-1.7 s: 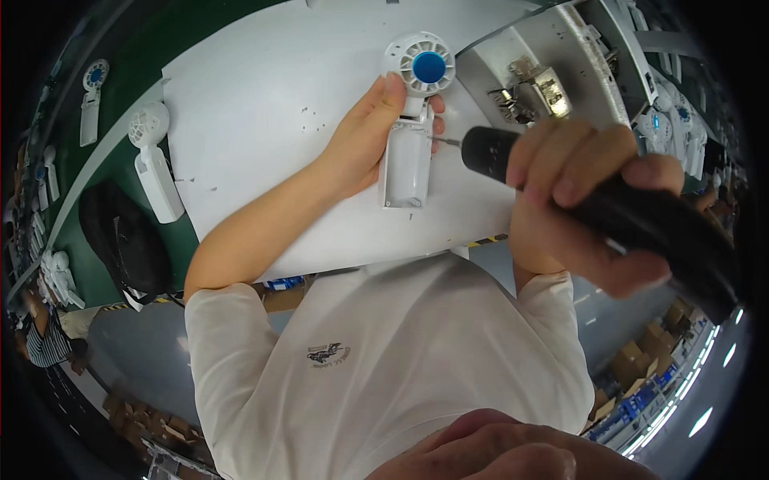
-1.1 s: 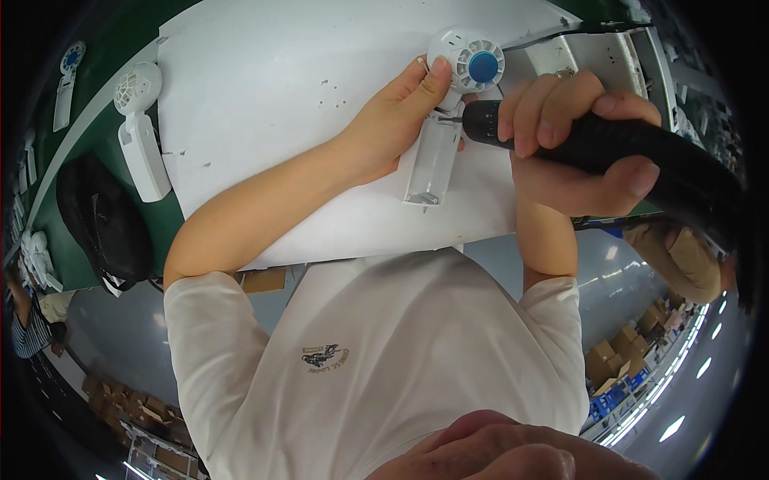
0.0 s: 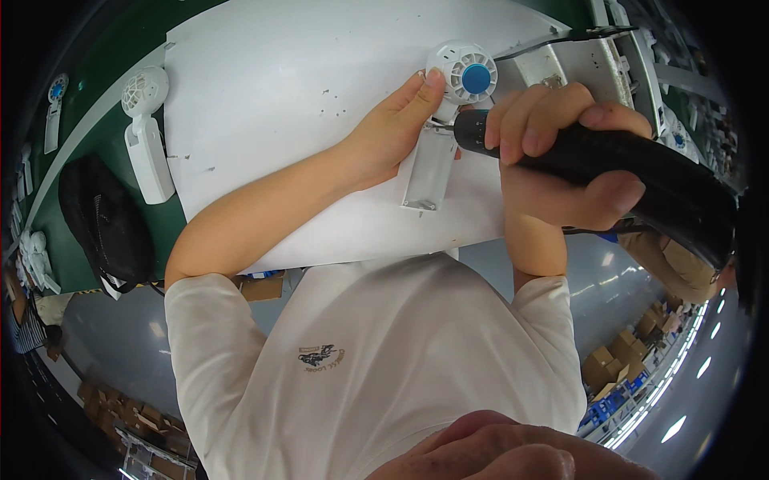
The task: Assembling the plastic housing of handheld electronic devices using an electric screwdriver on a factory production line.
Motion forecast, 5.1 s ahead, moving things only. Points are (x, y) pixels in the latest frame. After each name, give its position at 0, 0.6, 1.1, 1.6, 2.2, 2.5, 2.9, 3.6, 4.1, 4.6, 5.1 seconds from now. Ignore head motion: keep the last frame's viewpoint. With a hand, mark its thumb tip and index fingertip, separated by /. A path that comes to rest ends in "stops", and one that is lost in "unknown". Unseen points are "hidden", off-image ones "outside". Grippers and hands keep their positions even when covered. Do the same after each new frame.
black electric screwdriver: (601, 158) (651, 196) (672, 220) (633, 267) (599, 182) (597, 168) (662, 195) (604, 165) (674, 243) (670, 255) (664, 238)
white handheld fan: (442, 126) (451, 111) hidden hidden hidden hidden hidden hidden hidden hidden hidden
white handheld fan: hidden hidden outside (429, 114) (436, 126) (428, 125) (437, 129) (434, 129) (387, 58) (112, 165) (111, 184)
left hand: (437, 72)/(467, 94) (434, 58)/(433, 70) outside (458, 103)/(444, 65) (440, 84)/(451, 80) (436, 82)/(448, 76) (444, 83)/(456, 80) (429, 78)/(449, 83) (400, 75)/(392, 9) (156, 119)/(129, 88) outside
right hand: (626, 204)/(610, 120) (665, 225)/(647, 146) (687, 228)/(674, 176) (662, 348)/(688, 279) (633, 253)/(606, 147) (615, 215)/(572, 116) (685, 249)/(674, 146) (628, 214)/(573, 112) (686, 266)/(678, 198) (671, 285)/(670, 215) (678, 276)/(684, 193)

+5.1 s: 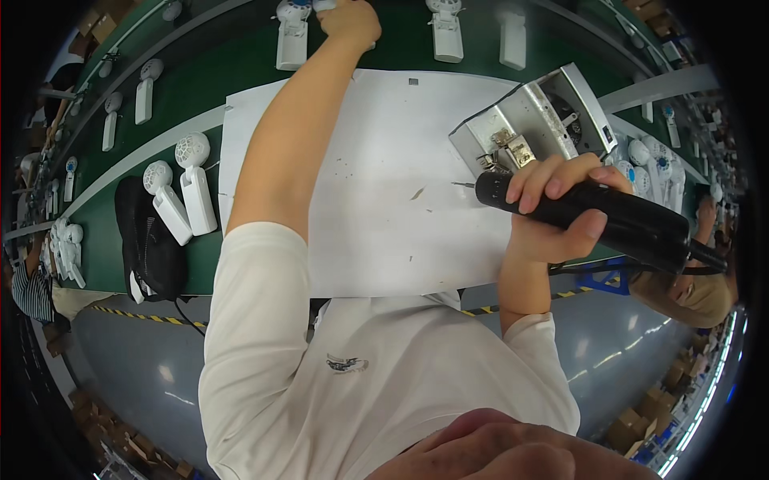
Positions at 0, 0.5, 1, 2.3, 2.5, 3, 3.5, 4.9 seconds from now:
black electric screwdriver: (589, 214) (555, 212) (510, 165) (499, 169) (496, 160) (595, 220) (580, 220) (509, 166)
white handheld fan: (342, 14) (420, 169) (408, 175) (405, 180) (410, 179) (400, 31) (246, 55) (246, 55)
white handheld fan: hidden hidden hidden hidden hidden hidden (363, 13) (376, 146)
left hand: (389, 19)/(373, 1) (412, 140)/(432, 146) (413, 146)/(435, 153) (408, 141)/(437, 154) (408, 142)/(438, 155) (454, 38)/(441, 17) (367, 23)/(359, 10) (421, 145)/(441, 158)
right hand: (612, 238)/(602, 172) (612, 269)/(592, 186) (548, 177)/(505, 134) (537, 182)/(491, 139) (510, 174)/(476, 135) (612, 212)/(600, 171) (602, 227)/(590, 181) (541, 185)/(503, 139)

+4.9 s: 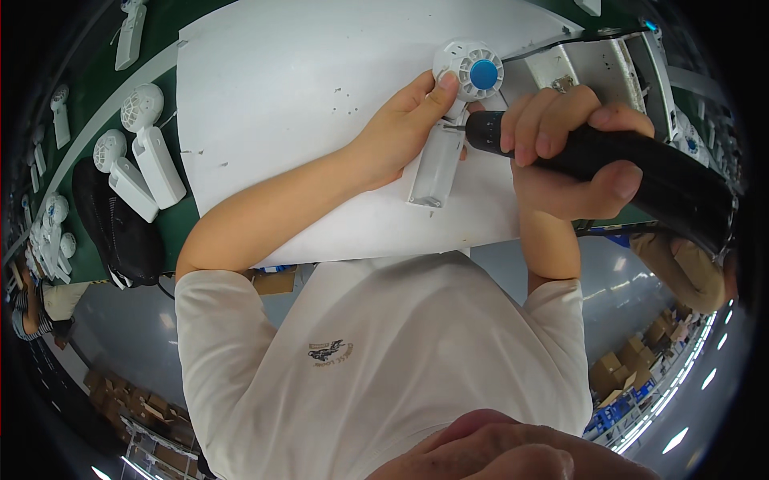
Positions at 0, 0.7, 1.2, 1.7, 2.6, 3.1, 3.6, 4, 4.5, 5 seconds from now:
black electric screwdriver: (607, 162) (660, 212) (631, 198) (609, 154) (678, 235) (673, 223) (674, 204) (658, 254) (621, 176) (653, 181)
white handheld fan: outside outside outside outside (145, 6) (120, 17) (73, 71) stops
white handheld fan: (452, 125) (408, 185) (457, 163) (437, 159) hidden hidden hidden hidden hidden hidden
white handheld fan: hidden hidden hidden hidden hidden hidden outside (480, 133) (459, 120) (462, 124)
left hand: (452, 79)/(473, 96) (464, 85)/(483, 95) (453, 76)/(480, 92) (447, 80)/(476, 94) outside outside outside (431, 44)/(451, 62) (452, 71)/(471, 81) (452, 74)/(474, 88)
right hand: (641, 205)/(607, 123) (688, 237)/(668, 177) (665, 251)/(650, 164) (626, 161)/(581, 102) (688, 289)/(685, 203) (684, 263)/(675, 181) (700, 222)/(694, 156) (689, 303)/(707, 231) (653, 216)/(636, 140) (664, 173)/(641, 125)

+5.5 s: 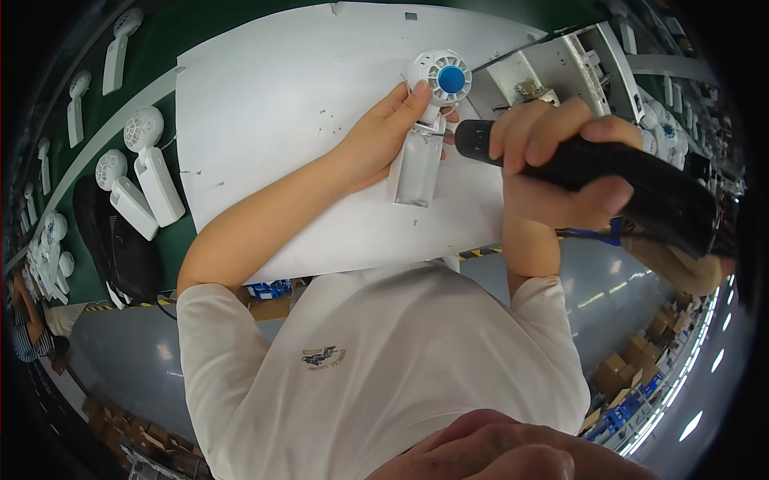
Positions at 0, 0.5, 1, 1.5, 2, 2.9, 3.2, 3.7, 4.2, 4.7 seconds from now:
black electric screwdriver: (589, 170) (567, 128) (646, 167) (577, 149) (503, 113) (576, 292) (582, 299) (624, 235) (688, 203) (600, 174)
white handheld fan: (425, 128) (422, 130) (434, 130) (425, 133) (453, 173) outside outside outside stops
white handheld fan: (153, 166) (153, 166) (153, 166) (153, 166) (153, 166) (153, 166) (153, 166) (143, 139) (428, 118) (426, 128)
left hand: (423, 86)/(445, 98) (424, 88)/(446, 104) (422, 85)/(449, 100) (422, 83)/(451, 101) (423, 118)/(427, 88) outside (330, 10)/outside (162, 129)/(128, 117) (422, 86)/(430, 81) (415, 82)/(445, 98)
right hand: (634, 182)/(605, 130) (592, 126)/(551, 90) (673, 206)/(658, 150) (603, 155)/(571, 104) (408, 129)/(427, 90) (537, 299)/(555, 285) (585, 296)/(590, 272) (660, 242)/(659, 214) (707, 211)/(713, 165) (667, 239)/(650, 150)

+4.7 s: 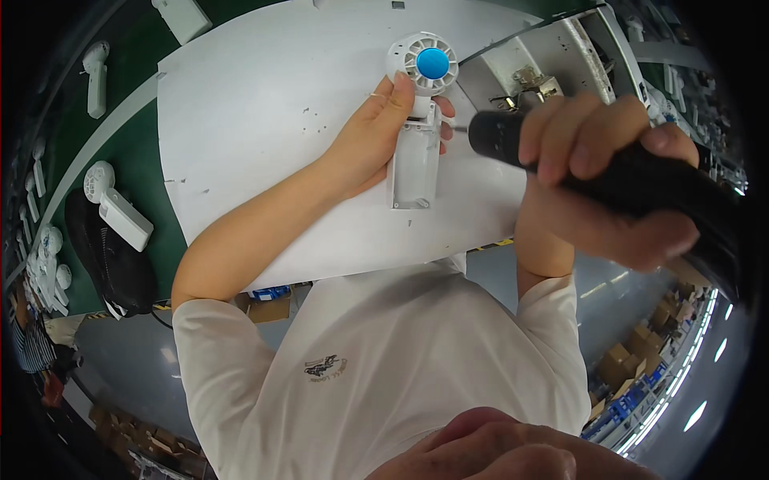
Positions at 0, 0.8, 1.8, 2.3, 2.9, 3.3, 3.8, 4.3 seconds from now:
black electric screwdriver: (613, 170) (588, 133) (596, 136) (599, 114) (691, 214) (659, 200) (622, 190) (567, 142)
white handheld fan: (418, 121) (419, 129) (428, 131) (427, 137) (113, 128) (49, 154) stops
white handheld fan: hidden hidden hidden hidden hidden outside (415, 122) (410, 134)
left hand: (404, 72)/(438, 89) (405, 74)/(439, 96) (401, 65)/(452, 95) (412, 78)/(448, 117) outside outside (396, 70)/(423, 81) (406, 85)/(435, 94)
right hand: (684, 243)/(670, 145) (597, 137)/(565, 79) (630, 162)/(595, 82) (595, 103)/(550, 60) (712, 201)/(695, 149) (675, 214)/(669, 153) (670, 265)/(676, 173) (605, 170)/(563, 96)

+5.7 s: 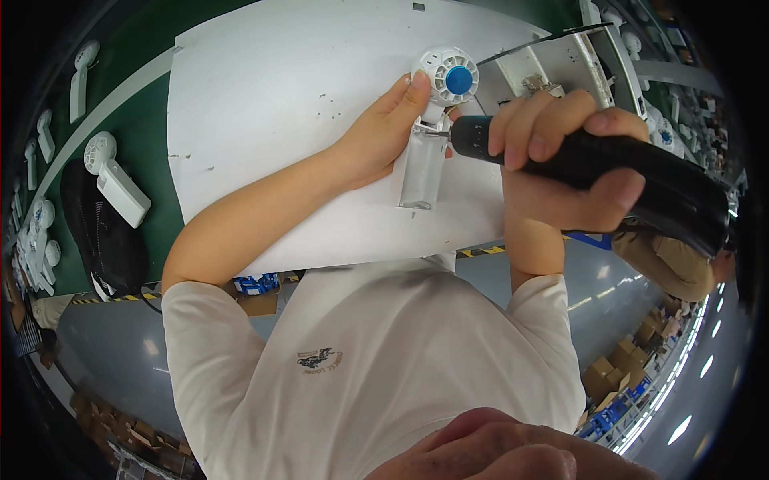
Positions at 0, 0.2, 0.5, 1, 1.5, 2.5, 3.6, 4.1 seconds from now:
black electric screwdriver: (595, 166) (579, 136) (585, 148) (648, 156) (630, 179) (575, 122) (592, 149) (584, 141)
white handheld fan: (430, 128) (426, 126) (424, 130) outside (93, 65) stops
white handheld fan: hidden hidden hidden outside outside (423, 123) (428, 126) (418, 129)
left hand: (423, 72)/(453, 93) (417, 70)/(448, 92) (420, 78)/(451, 93) outside outside (424, 78)/(444, 86) (423, 76)/(449, 91) (418, 75)/(444, 95)
right hand: (639, 184)/(605, 126) (618, 149)/(572, 96) (563, 152)/(529, 96) (656, 121)/(640, 106) (672, 192)/(662, 147) (609, 137)/(572, 83) (614, 156)/(582, 104) (561, 135)/(523, 96)

